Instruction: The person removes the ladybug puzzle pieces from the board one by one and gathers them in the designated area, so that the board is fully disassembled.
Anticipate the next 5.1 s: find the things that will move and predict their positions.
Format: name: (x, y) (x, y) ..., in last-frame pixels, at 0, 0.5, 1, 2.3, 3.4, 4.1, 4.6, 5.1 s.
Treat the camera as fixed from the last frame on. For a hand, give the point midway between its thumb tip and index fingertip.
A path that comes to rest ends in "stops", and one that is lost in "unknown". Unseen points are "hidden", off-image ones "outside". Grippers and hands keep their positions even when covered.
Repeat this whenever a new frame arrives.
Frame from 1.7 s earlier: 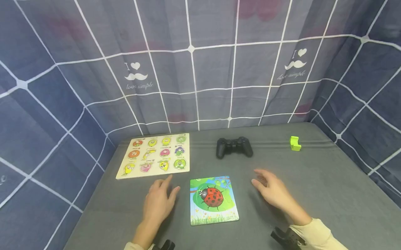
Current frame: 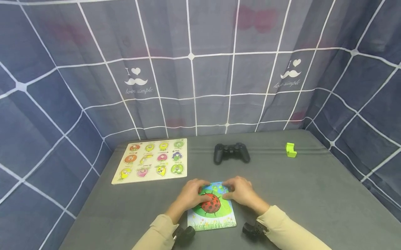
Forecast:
ladybug puzzle board: (211, 206) (211, 206) (207, 208) (200, 211) stops
blue and green corner puzzle piece: (221, 188) (221, 188) (221, 188) (211, 192) (261, 188) stops
left hand: (210, 194) (207, 197) (203, 198) (198, 201) stops
right hand: (221, 193) (220, 195) (216, 196) (212, 198) (263, 192) stops

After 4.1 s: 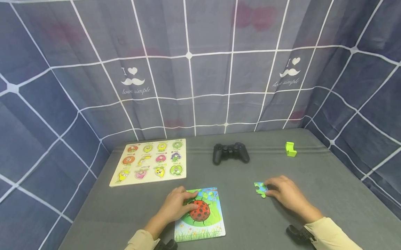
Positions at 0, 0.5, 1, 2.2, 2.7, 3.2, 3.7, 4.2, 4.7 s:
left hand: (197, 203) (196, 202) (196, 202) (189, 208) (189, 209) (189, 210) (189, 206) stops
right hand: (265, 191) (266, 191) (265, 190) (202, 202) stops

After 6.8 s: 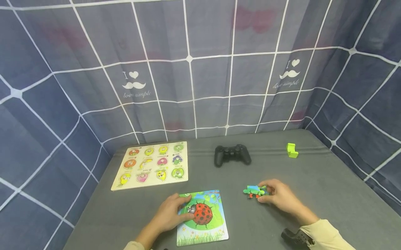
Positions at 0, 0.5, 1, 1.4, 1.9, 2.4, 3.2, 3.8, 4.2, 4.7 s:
blue, green and red edge puzzle piece: (254, 191) (243, 192) stops
right hand: (258, 195) (247, 195) (246, 195) (247, 195) (247, 195) (246, 196) (216, 211) (190, 209) (188, 210) (188, 212)

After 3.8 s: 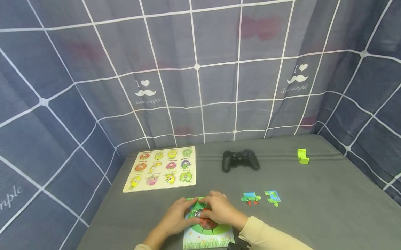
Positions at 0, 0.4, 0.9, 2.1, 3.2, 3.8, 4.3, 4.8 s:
green corner puzzle piece with ladybug head: (194, 204) (196, 205) (195, 204) (194, 204) (195, 204) (217, 196) (238, 197) (232, 201)
right hand: (197, 212) (195, 213) (194, 215) (196, 216) (194, 209) (219, 199) (240, 199) (234, 204)

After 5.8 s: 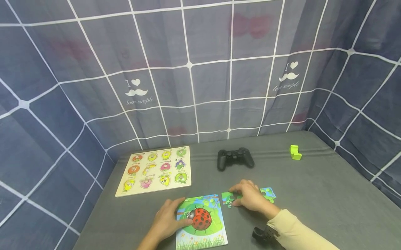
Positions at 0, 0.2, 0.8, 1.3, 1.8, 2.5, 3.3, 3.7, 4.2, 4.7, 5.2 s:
red and lime green edge puzzle piece: (213, 217) (213, 217) (213, 217) (213, 217) (213, 217) (213, 217) (213, 219) (213, 219) (213, 219) (213, 219) (272, 205)
left hand: (187, 213) (187, 213) (187, 213) (191, 216) (196, 221) (200, 226) stops
right hand: (231, 201) (230, 201) (228, 201) (209, 226) (209, 228) (212, 226) (213, 226) (213, 225) (212, 226) (214, 224) (273, 210)

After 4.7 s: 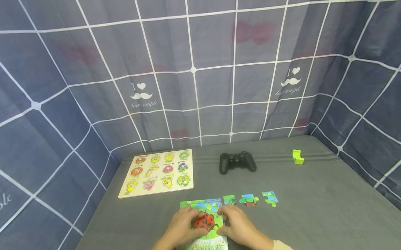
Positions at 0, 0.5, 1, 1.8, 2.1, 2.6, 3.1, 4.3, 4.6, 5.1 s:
red and lime green edge puzzle piece: (215, 221) (274, 208) (278, 212) (279, 214) (279, 214) (279, 214) hidden (279, 214) stops
right hand: (216, 226) (275, 213) (280, 216) (282, 218) (281, 217) (282, 218) (256, 213) (206, 229) stops

